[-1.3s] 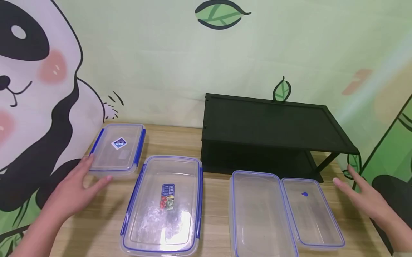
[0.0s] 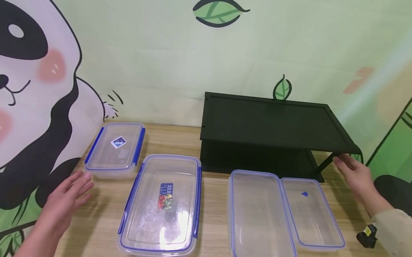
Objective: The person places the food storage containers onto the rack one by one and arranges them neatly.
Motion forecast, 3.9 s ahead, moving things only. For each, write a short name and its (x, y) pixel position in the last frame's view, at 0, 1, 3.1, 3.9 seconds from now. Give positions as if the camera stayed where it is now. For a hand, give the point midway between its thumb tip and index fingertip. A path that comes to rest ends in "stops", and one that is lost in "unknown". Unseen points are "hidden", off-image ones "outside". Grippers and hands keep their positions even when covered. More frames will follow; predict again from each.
left hand: (93, 170) (97, 167) (98, 163) (101, 156)

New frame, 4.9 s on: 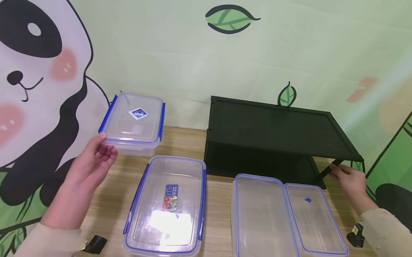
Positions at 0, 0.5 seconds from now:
small clear container with blue clips and diamond label: (134, 124) (162, 103)
left hand: (112, 136) (138, 116)

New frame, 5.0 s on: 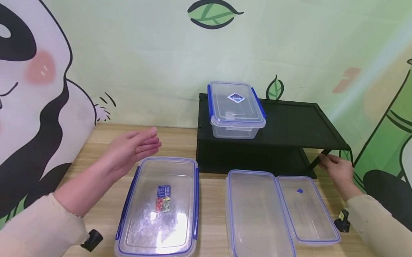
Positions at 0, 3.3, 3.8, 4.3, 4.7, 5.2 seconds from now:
large clear container with blue clips and fruit label: (160, 206) hidden (158, 193) (155, 188) (145, 168) hidden

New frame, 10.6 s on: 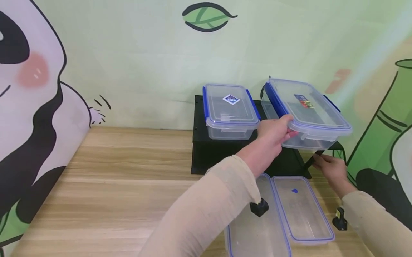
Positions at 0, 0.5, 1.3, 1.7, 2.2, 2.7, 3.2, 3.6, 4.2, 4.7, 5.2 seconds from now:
long plain clear container with blue rim: (257, 221) (257, 221) (257, 221) (257, 221) (257, 221) (257, 221) (257, 221) (257, 221) (253, 214) (254, 213) (252, 210)
left hand: (283, 119) (278, 122) (252, 147) (229, 162) (212, 186) (212, 210) (215, 227) (219, 230) (222, 235) (224, 236) (224, 230)

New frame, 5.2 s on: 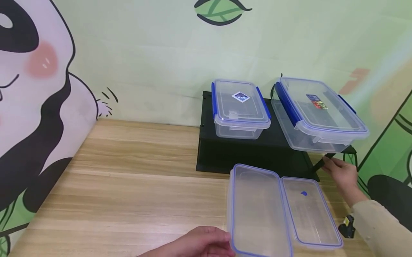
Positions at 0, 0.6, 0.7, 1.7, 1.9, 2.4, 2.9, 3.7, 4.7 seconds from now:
long plain clear container with blue rim: (259, 212) (252, 208) (252, 208) (250, 207) (249, 207) (245, 200) (242, 182) (239, 163) (236, 156)
left hand: (229, 231) (222, 223) (222, 223) (218, 220) (217, 220) (212, 216) (212, 200) (216, 175) (214, 163)

